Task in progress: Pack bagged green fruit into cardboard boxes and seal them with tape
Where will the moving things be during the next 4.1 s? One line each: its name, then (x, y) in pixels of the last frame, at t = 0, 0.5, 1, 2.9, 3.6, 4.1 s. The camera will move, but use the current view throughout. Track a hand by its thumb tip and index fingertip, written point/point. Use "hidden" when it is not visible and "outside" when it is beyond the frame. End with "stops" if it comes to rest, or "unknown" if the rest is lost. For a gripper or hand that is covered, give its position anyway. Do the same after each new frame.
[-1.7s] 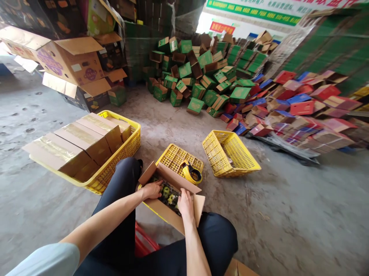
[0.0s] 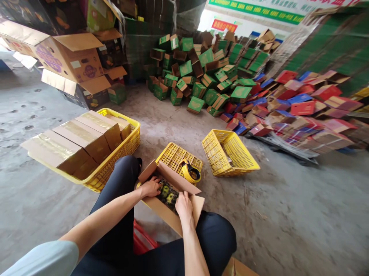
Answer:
right hand: (181, 200)/(179, 195) (175, 199)/(175, 195) (168, 197)/(164, 191) unknown

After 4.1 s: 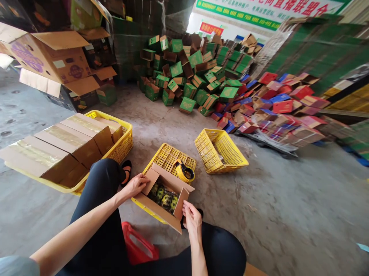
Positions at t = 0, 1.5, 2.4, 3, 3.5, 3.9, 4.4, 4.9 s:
left hand: (145, 183)/(151, 183) (149, 175)/(146, 183) (146, 172)/(148, 177) (145, 183)/(145, 172) (145, 184)/(147, 175) stops
right hand: (186, 203)/(183, 202) (185, 224)/(179, 203) (182, 207)/(182, 204) (181, 205)/(187, 198) (182, 202)/(193, 190) (192, 194)/(190, 194) (185, 197)/(187, 197) (183, 198)/(187, 198)

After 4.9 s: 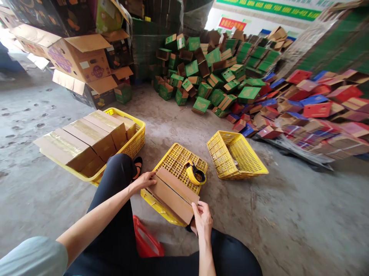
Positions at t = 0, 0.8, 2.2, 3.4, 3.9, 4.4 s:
brown cardboard box: (172, 195) (174, 195) (176, 194) (167, 193) (162, 190) (167, 182)
left hand: (155, 182)/(160, 175) (156, 182)/(163, 173) (166, 202)/(169, 185) (164, 206)/(173, 184) (168, 199)/(175, 186) (172, 199)/(176, 189)

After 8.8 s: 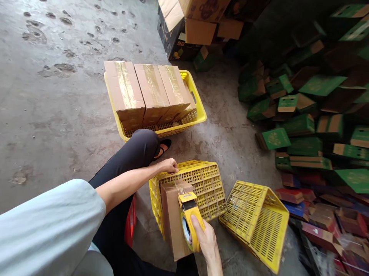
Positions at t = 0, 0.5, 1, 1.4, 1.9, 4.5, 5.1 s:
brown cardboard box: (176, 219) (176, 219) (176, 219) (178, 221) (178, 221) (180, 229) (203, 265)
left hand: (176, 173)/(175, 174) (175, 177)/(173, 178) (178, 184)/(173, 182) (180, 188)/(172, 183) (181, 188)/(171, 184) (182, 183)/(183, 188) (176, 210)/(193, 192)

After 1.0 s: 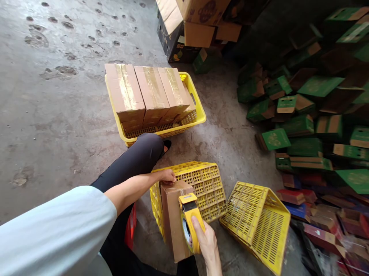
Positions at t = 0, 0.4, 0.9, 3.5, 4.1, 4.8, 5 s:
brown cardboard box: (177, 221) (178, 221) (178, 221) (180, 230) (204, 265) outside outside
yellow tape dispenser: (192, 222) (192, 223) (192, 223) (193, 224) (194, 229) (196, 249) (194, 250)
left hand: (178, 185)/(173, 183) (180, 189)/(172, 184) (181, 189)/(172, 185) (182, 184)/(183, 189) (177, 212)/(193, 193) (172, 212)/(190, 206) (169, 216)/(189, 208)

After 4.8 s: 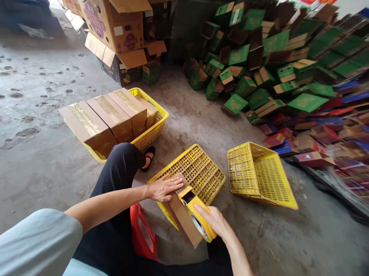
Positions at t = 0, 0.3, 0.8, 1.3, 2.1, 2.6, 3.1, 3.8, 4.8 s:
yellow tape dispenser: (198, 214) (197, 216) (198, 215) (199, 217) (207, 234) (207, 233) (212, 242) (211, 244) (216, 257)
left hand: (170, 199)/(183, 185) (170, 204)/(183, 187) (173, 213)/(186, 189) (172, 215)/(186, 190) (175, 227)/(190, 200) (174, 225)/(191, 201) (174, 227)/(191, 202) (183, 242)/(200, 215) (187, 245)/(205, 224)
right hand: (195, 205)/(201, 217) (194, 205)/(199, 218) (194, 204)/(197, 218) (195, 207)/(199, 219) (203, 223)/(207, 235) (203, 223)/(207, 235) (209, 233)/(212, 245) (207, 234)/(212, 245) (213, 246)/(217, 259)

